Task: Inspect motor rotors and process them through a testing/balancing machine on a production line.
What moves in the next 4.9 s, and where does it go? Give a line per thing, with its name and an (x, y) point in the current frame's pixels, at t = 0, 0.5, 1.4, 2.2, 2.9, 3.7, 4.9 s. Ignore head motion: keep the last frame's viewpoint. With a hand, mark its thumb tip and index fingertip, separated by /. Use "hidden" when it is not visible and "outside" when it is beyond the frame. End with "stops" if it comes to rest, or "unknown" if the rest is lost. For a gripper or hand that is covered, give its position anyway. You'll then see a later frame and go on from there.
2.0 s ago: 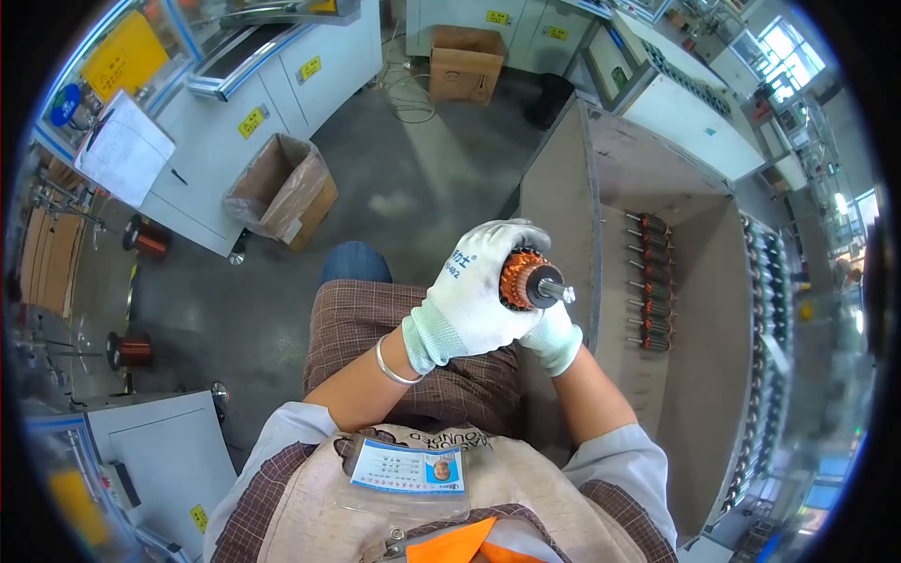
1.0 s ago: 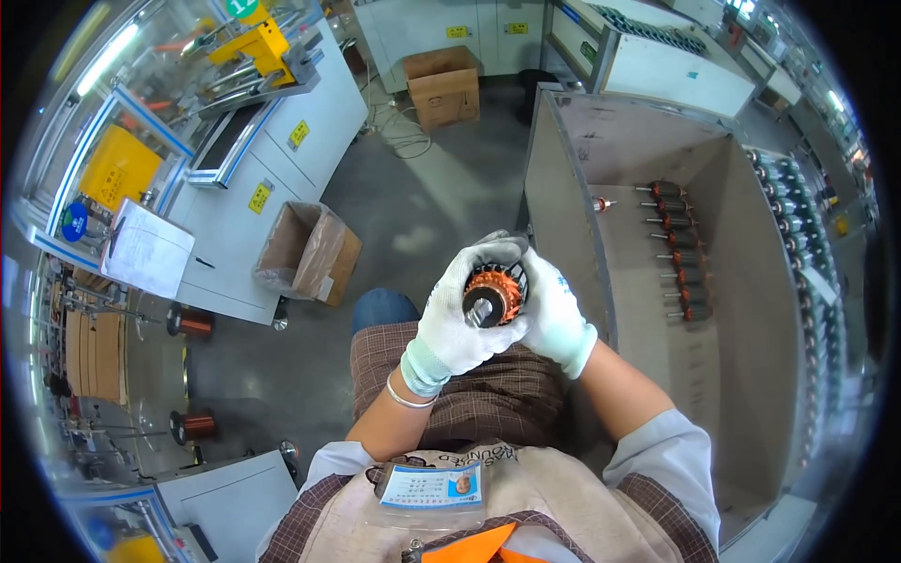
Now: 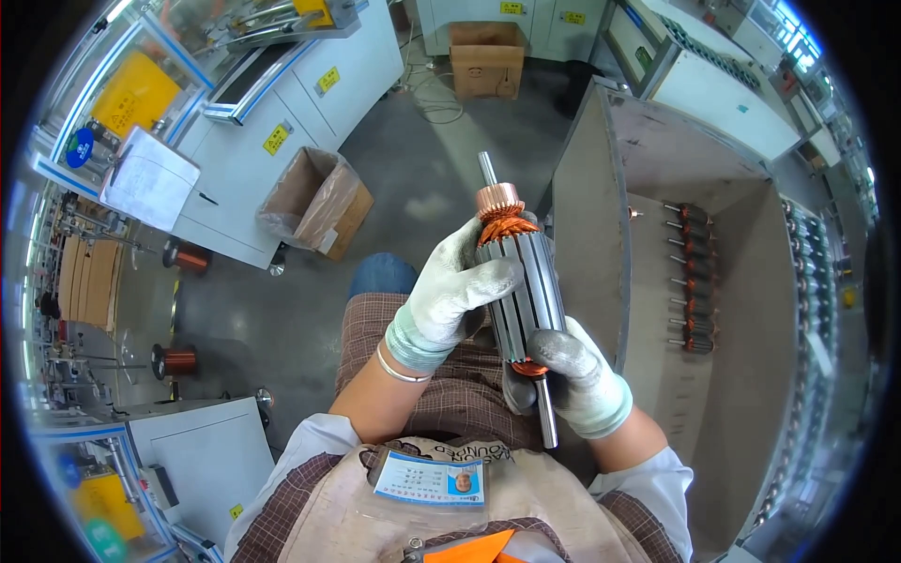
steel motor rotor with copper windings: (520, 291) (497, 266) (501, 272) (505, 272) (503, 262) (691, 338) (696, 362)
left hand: (515, 268)/(530, 217) (517, 249)/(482, 184) (506, 259)/(494, 203) (512, 262)/(500, 201) (515, 286)/(488, 194) (619, 336)/(642, 297) (616, 337)/(644, 298)
right hand: (537, 337)/(500, 341) (540, 293)/(509, 291) (572, 276)/(488, 331) (559, 285)/(485, 343) (574, 281)/(513, 310) (691, 353)/(673, 354) (593, 239)/(617, 220)

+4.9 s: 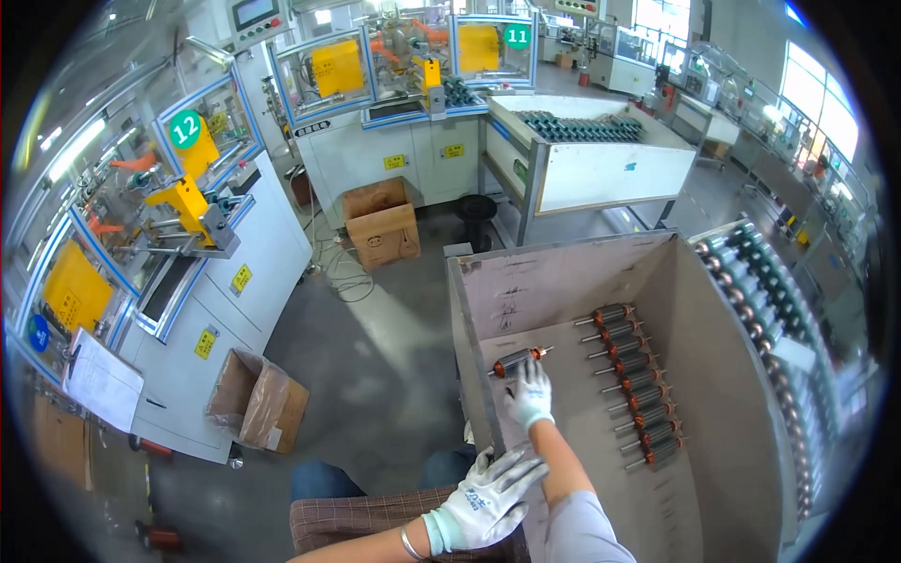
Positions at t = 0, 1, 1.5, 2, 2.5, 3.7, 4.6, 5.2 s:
steel motor rotor with copper windings: (517, 362) (563, 444) (565, 484) outside (300, 552) (328, 554) outside outside
left hand: (524, 509)/(543, 466) (527, 507)/(547, 463) (528, 501)/(546, 460) (467, 531)/(467, 470) (385, 527)/(350, 476) (407, 540)/(378, 492) (414, 542)/(389, 514) (324, 558)/(334, 483)
right hand: (509, 391)/(528, 362) (547, 443)/(533, 444) (561, 503)/(552, 513) outside/(450, 554) (359, 523)/(356, 477) (391, 507)/(392, 458) (396, 531)/(396, 473) outside/(359, 556)

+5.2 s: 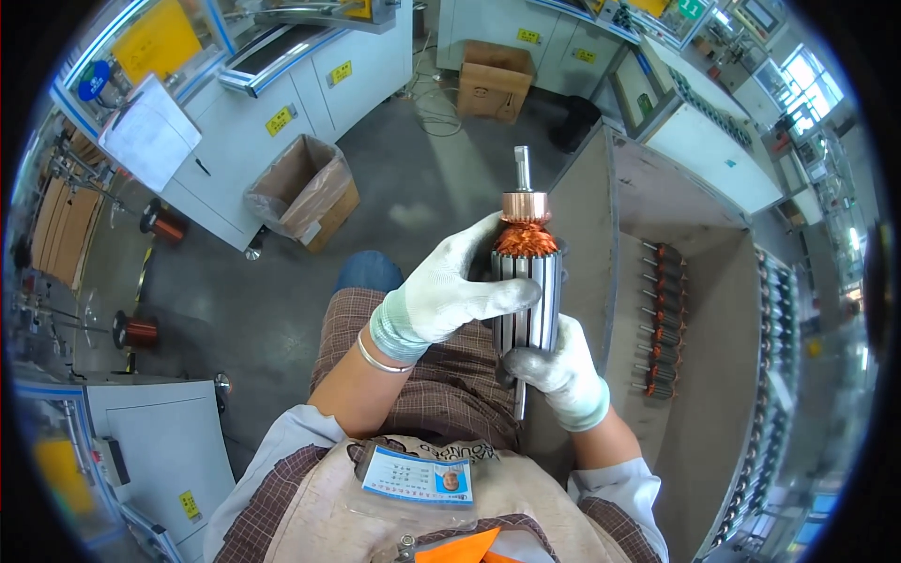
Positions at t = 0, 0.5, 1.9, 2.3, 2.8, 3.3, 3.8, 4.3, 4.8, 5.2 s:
steel motor rotor with copper windings: (525, 289) (555, 278) (541, 270) (535, 269) (510, 252) (537, 270) (528, 268) (572, 251) (737, 295) (691, 387)
left hand: (538, 291)/(544, 225) (544, 271)/(538, 227) (526, 263)/(526, 206) (528, 262)/(522, 212) (530, 266)/(495, 202) (544, 273)/(529, 208) (541, 270)/(515, 214) (558, 301)/(551, 227) (613, 338)/(636, 305) (594, 387)/(616, 372)
right hand: (503, 363)/(498, 327) (546, 337)/(502, 331) (576, 293)/(494, 343) (569, 297)/(488, 344) (567, 279)/(519, 285) (559, 287)/(496, 340) (548, 289)/(493, 337) (588, 292)/(528, 301) (689, 329)/(628, 327) (663, 416)/(637, 405)

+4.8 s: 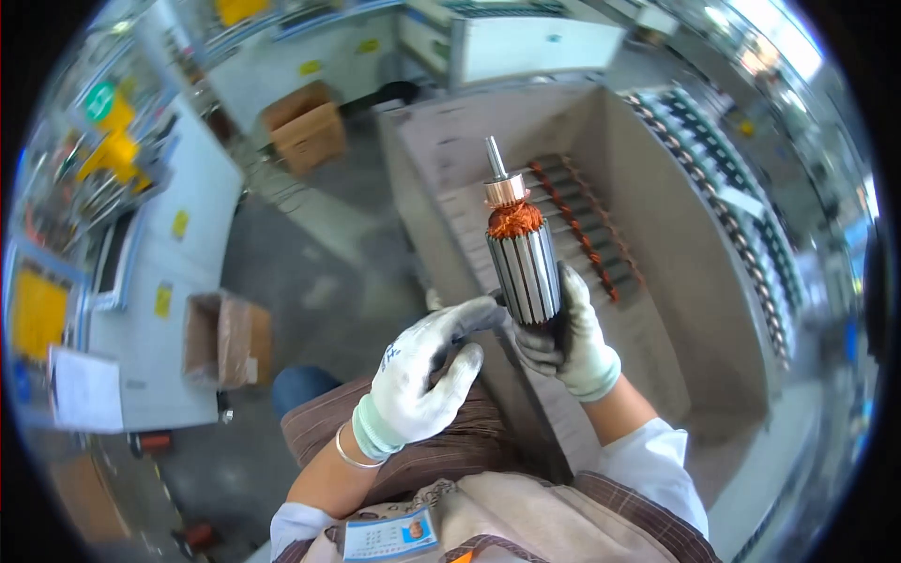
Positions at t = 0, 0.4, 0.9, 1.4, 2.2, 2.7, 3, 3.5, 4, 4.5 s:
steel motor rotor with copper windings: (524, 265) (635, 291) (634, 298) (623, 307) stops
left hand: (475, 348)/(478, 297) (527, 368)/(540, 338) (525, 373)/(539, 340) (528, 365)/(536, 333) (333, 395)/(355, 380) (329, 386)/(344, 372) (342, 376)/(360, 365) (342, 383)/(362, 372) (347, 381)/(366, 371) (350, 381)/(368, 373)
right hand: (571, 263)/(506, 304) (640, 317)/(607, 324) (624, 316)/(618, 327) (610, 305)/(630, 310) (402, 165)/(408, 139) (424, 163)/(425, 144) (426, 149)/(429, 129) (429, 148)/(440, 119) stops

